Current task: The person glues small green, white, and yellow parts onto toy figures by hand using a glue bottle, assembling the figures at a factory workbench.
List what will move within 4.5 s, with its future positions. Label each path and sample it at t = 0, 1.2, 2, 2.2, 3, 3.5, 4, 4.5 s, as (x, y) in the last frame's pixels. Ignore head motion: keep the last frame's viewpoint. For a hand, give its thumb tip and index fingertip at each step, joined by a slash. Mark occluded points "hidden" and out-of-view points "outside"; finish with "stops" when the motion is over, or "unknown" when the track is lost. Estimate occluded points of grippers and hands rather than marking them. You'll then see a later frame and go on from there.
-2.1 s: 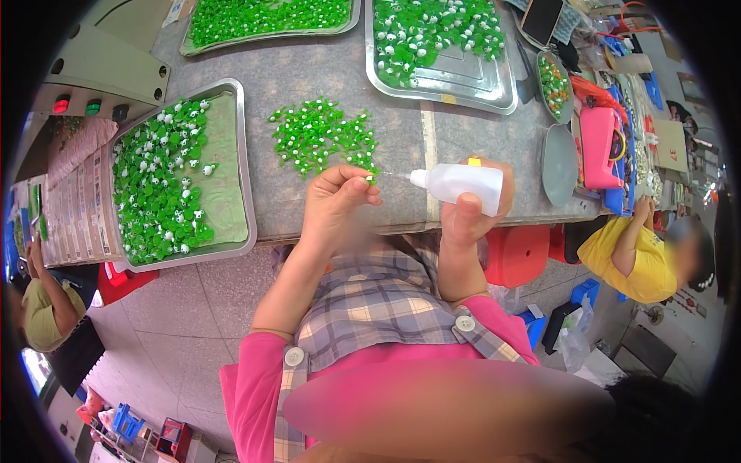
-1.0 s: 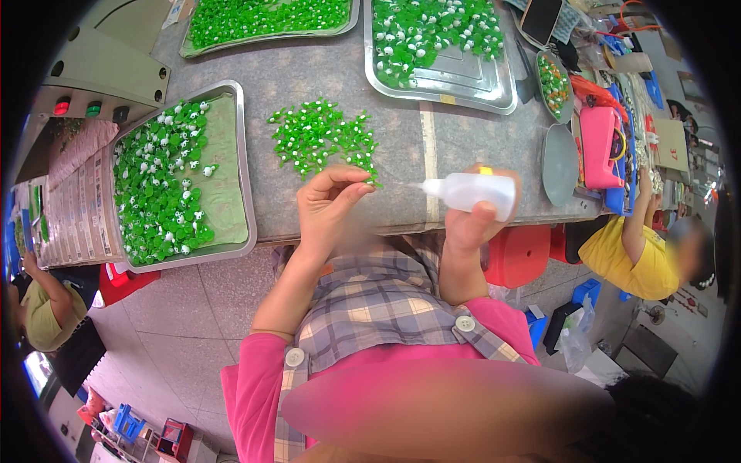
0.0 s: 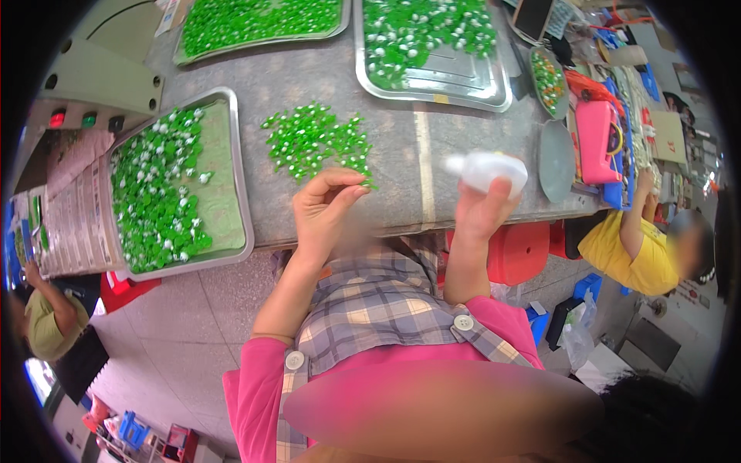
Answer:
white plastic glue bottle: (491, 171) (496, 131) stops
small green toy part: (367, 183) (375, 154) (375, 157) (370, 159) (354, 166) (364, 173) (362, 175) (361, 179)
green and white toy figure: hidden hidden hidden hidden (397, 140) (377, 176) (379, 175) (370, 179)
small dark tool: hidden (540, 108) (564, 107) (550, 93) stops
left hand: (357, 187)/(356, 178) (368, 152)/(370, 148) (367, 155)/(370, 154) (360, 157)/(362, 155) (343, 165)/(344, 159) (354, 172)/(356, 167) (351, 176)/(350, 170) (355, 183)/(353, 177)
right hand: (504, 180)/(496, 156) (531, 121)/(541, 119) (561, 121)/(575, 116) (549, 113)/(564, 105) (402, 139)/(401, 120) (385, 178)/(379, 163) (385, 180)/(383, 160) (377, 186)/(375, 171)

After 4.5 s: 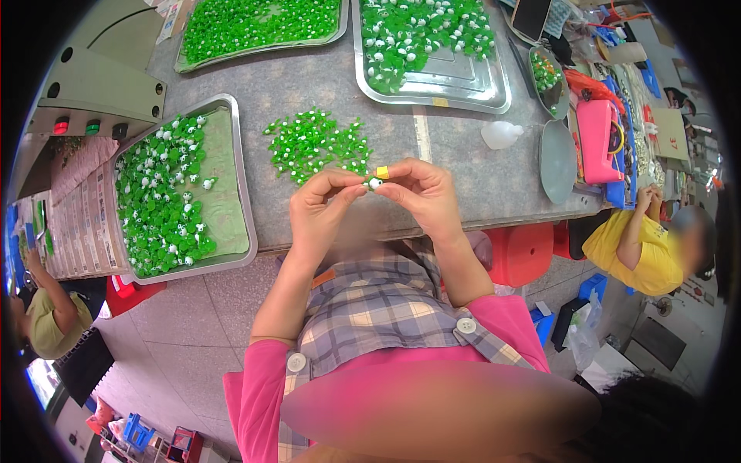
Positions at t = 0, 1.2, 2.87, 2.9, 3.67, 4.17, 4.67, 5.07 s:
white plastic glue bottle: (500, 134) (500, 134) (500, 134) (500, 134) (507, 140) (466, 188) (434, 189) (444, 185)
green and white toy figure: (374, 183) (236, 163) hidden hidden hidden hidden hidden hidden
small green toy part: hidden hidden (377, 177) (375, 178) (351, 179) stops
left hand: (359, 186)/(358, 181) (235, 175)/(226, 165) (373, 182)/(375, 171) (372, 182)/(375, 170) (343, 177)/(346, 168) (347, 181)/(350, 174) unknown
right hand: (382, 190)/(379, 175) (388, 156)/(390, 142) (397, 175)/(403, 168) (392, 180)/(397, 173) (490, 137)/(503, 125) (463, 206)/(480, 167) (417, 203)/(449, 170) (434, 202)/(459, 166)

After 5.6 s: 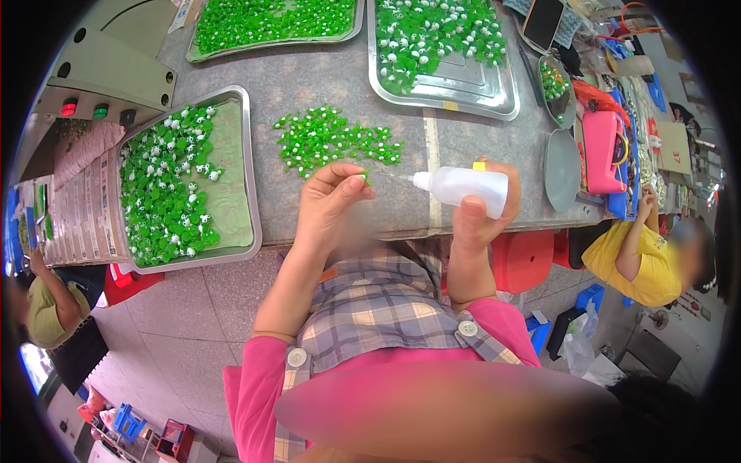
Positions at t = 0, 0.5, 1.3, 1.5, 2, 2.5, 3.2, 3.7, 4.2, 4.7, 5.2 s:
white plastic glue bottle: (467, 189) (449, 190) (518, 141) stops
small green toy part: (365, 177) (360, 174) (354, 169) (352, 166) (354, 169) (387, 178) (373, 172) (375, 179) hidden hidden hidden
green and white toy figure: hidden hidden hidden hidden (419, 81) (398, 183) (391, 171) (385, 178) (381, 182) hidden hidden
small green toy part: hidden hidden hidden hidden hidden hidden hidden hidden hidden (394, 141) (377, 173)
right hand: (459, 201)/(480, 169) (443, 200)/(466, 171) (513, 139)/(524, 131) (530, 132)/(553, 128) (424, 89)/(430, 71) (400, 186)/(399, 166) (397, 178)/(397, 158) (393, 183)/(388, 164) (388, 184)/(379, 171) (405, 147)/(405, 131) (403, 178)/(403, 167)

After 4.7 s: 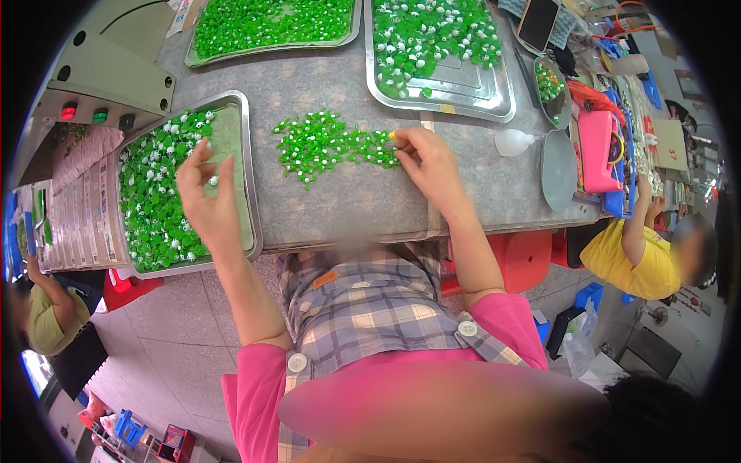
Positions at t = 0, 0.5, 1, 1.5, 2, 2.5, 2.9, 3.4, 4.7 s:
white plastic glue bottle: (512, 142) (512, 142) (511, 142) (466, 173) (438, 185) (443, 181) (454, 184) (447, 185) (519, 145)
small green toy part: (393, 145) (376, 176) (348, 168) (359, 178) (360, 177) (359, 176) (360, 175) (361, 177) (353, 172)
left hand: (229, 158)/(215, 144) (366, 177)/(373, 171) (342, 170)/(343, 160) (348, 177)/(351, 167) (350, 178)/(353, 172) (350, 178)/(354, 174) (351, 181)/(350, 171) (352, 181)/(350, 169) (347, 172)/(347, 164)
right hand: (403, 151)/(403, 135) (402, 181)/(402, 170) (496, 145)/(514, 138) (467, 190)/(478, 156) (426, 197)/(456, 162) (436, 191)/(460, 161) (454, 198)/(470, 166) (450, 194)/(466, 167) (431, 117)/(431, 104)

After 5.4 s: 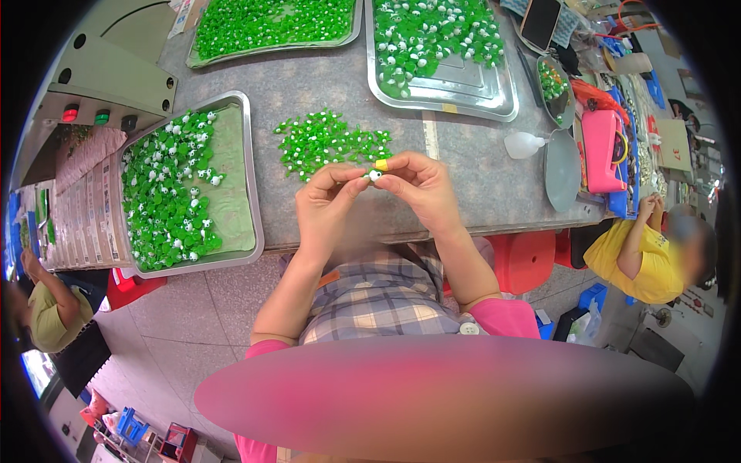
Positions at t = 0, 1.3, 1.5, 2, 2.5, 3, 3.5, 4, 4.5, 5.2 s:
white plastic glue bottle: (522, 145) (522, 145) (522, 145) (522, 145) (524, 146) (477, 167) (440, 184) (432, 184) (442, 180) (439, 184)
green and white toy figure: (375, 175) (219, 145) (219, 145) hidden hidden hidden hidden hidden hidden hidden
small green toy part: hidden (398, 157) (396, 158) (382, 185) (334, 171) (358, 175) stops
left hand: (359, 179)/(361, 172) (234, 156)/(229, 145) (287, 164)/(288, 156) (375, 182)/(390, 180) (327, 171)/(329, 162) (347, 175)/(350, 168) (345, 177)/(349, 169) (347, 177)/(351, 172) (347, 176)/(353, 173) (348, 177)/(347, 166)
right hand: (384, 180)/(382, 166) (410, 159)/(412, 152) (407, 158)/(410, 151) (390, 189)/(390, 178) (518, 146)/(540, 144) (467, 182)/(485, 153) (431, 199)/(455, 166) (419, 195)/(449, 166) (431, 188)/(457, 163) (434, 192)/(451, 169)

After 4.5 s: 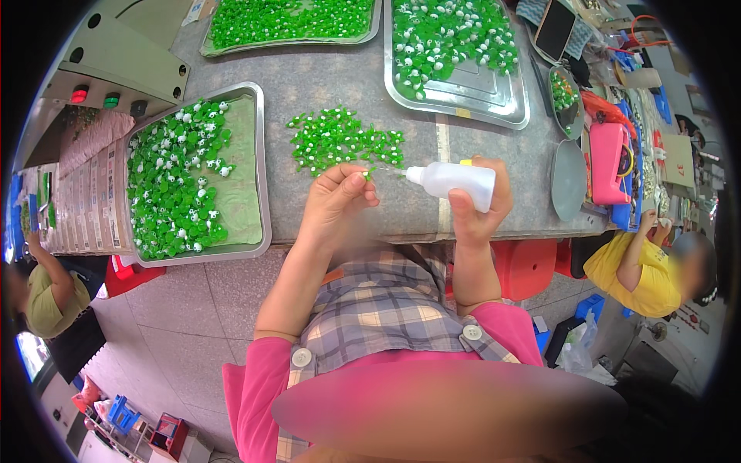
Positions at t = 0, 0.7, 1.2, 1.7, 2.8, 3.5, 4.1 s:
white plastic glue bottle: (455, 183) (451, 186) (532, 144) stops
right hand: (444, 190)/(469, 166) (446, 194)/(463, 172) (527, 145)/(536, 136) (455, 107)/(466, 97) (399, 186)/(394, 169) (398, 184)/(395, 168) (401, 189)/(390, 179)

